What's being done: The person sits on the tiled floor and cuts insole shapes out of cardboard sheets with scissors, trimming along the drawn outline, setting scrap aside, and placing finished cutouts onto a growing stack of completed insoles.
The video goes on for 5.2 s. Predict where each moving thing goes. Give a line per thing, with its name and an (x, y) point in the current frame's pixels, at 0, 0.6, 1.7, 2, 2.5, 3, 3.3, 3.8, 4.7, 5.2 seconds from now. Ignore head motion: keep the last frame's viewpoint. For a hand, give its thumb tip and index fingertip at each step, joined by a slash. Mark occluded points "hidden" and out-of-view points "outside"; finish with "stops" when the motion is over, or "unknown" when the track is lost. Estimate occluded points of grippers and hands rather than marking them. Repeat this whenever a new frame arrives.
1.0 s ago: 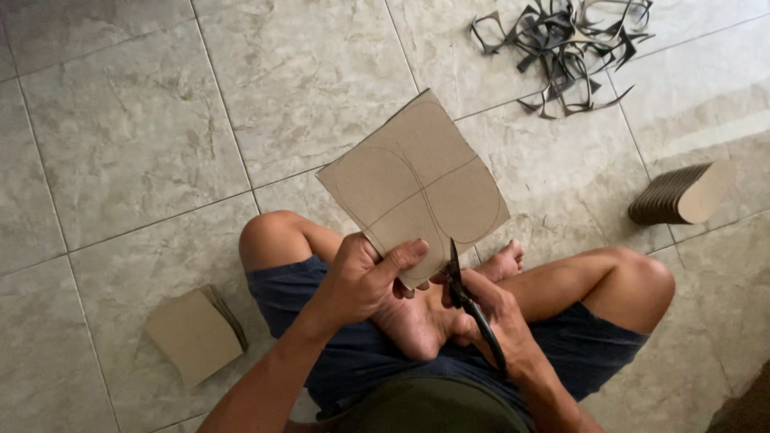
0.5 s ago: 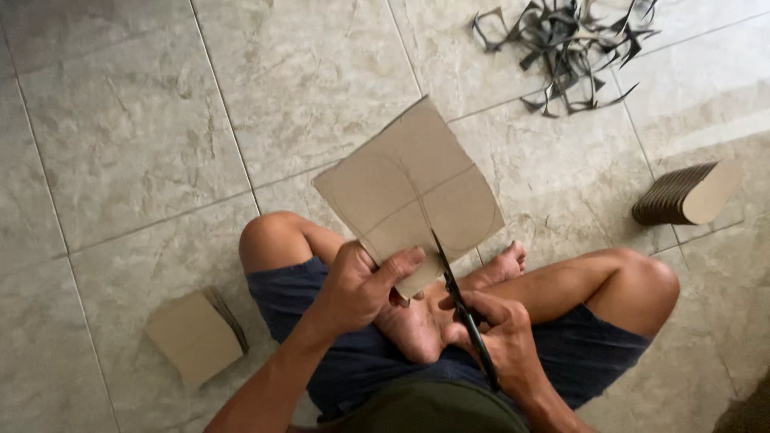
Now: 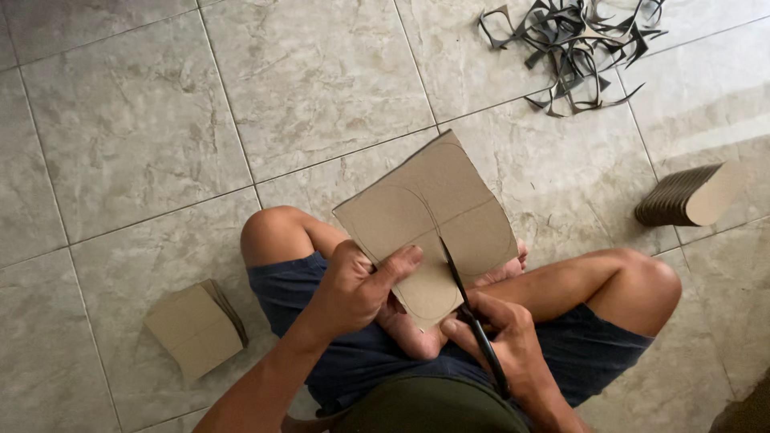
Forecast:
black scissors: (469, 313) (475, 330) (485, 333) (485, 339) (482, 330) (482, 324) (478, 324) (477, 337) (474, 314) (479, 324)
cardboard sheet with insole outline: (426, 226) (433, 239) (441, 261) (444, 271) (444, 293) (440, 306) (431, 326) (412, 343) (387, 299) (385, 309)
left hand: (411, 256)/(418, 269) (420, 264)/(427, 272) (414, 252)/(410, 275) (415, 252)/(409, 282) (426, 273)/(421, 293) (430, 276)/(438, 279) (435, 284)/(436, 297) (438, 303)/(432, 318) (435, 282)/(471, 261) (427, 299)/(444, 301)
right hand: (451, 326)/(450, 311) (451, 328)/(454, 313) (454, 330)/(451, 309) (457, 336)/(468, 329) (467, 336)/(465, 322) (468, 339)/(469, 325) (462, 344)/(469, 333) (455, 355)/(468, 344) (461, 342)/(454, 297) (467, 360)/(458, 321)

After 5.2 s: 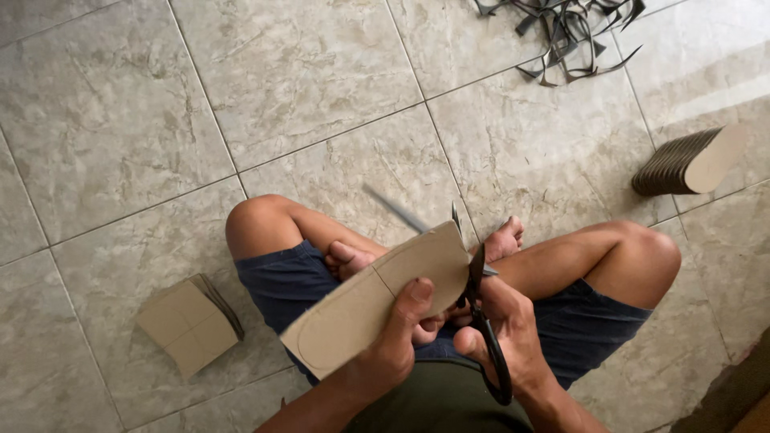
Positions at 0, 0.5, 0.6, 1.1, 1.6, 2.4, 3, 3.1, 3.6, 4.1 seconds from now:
black scissors: (476, 307) (474, 314) (473, 317) (472, 317) (463, 320) (464, 322) (469, 328) (466, 326) (479, 335) (472, 308)
cardboard sheet with insole outline: (378, 297) (368, 291) (363, 286) (364, 283) (351, 255) (370, 244) (399, 265) (401, 271) (421, 297) (439, 321)
left hand: (421, 285)/(439, 286) (415, 284)/(429, 296) (409, 280)/(419, 290) (403, 282)/(415, 287) (385, 280)/(383, 286) (380, 244)/(379, 263) (405, 270)/(407, 283) (411, 269)/(405, 288) (428, 287)/(429, 302) (422, 284)/(432, 271)
right hand: (465, 344)/(455, 304) (469, 350)/(458, 317) (464, 350)/(448, 311) (476, 354)/(452, 311) (467, 366)/(445, 324) (456, 363)/(451, 335) (447, 349)/(449, 319) (442, 343)/(452, 327) (449, 346)/(461, 332) (455, 343)/(453, 324)

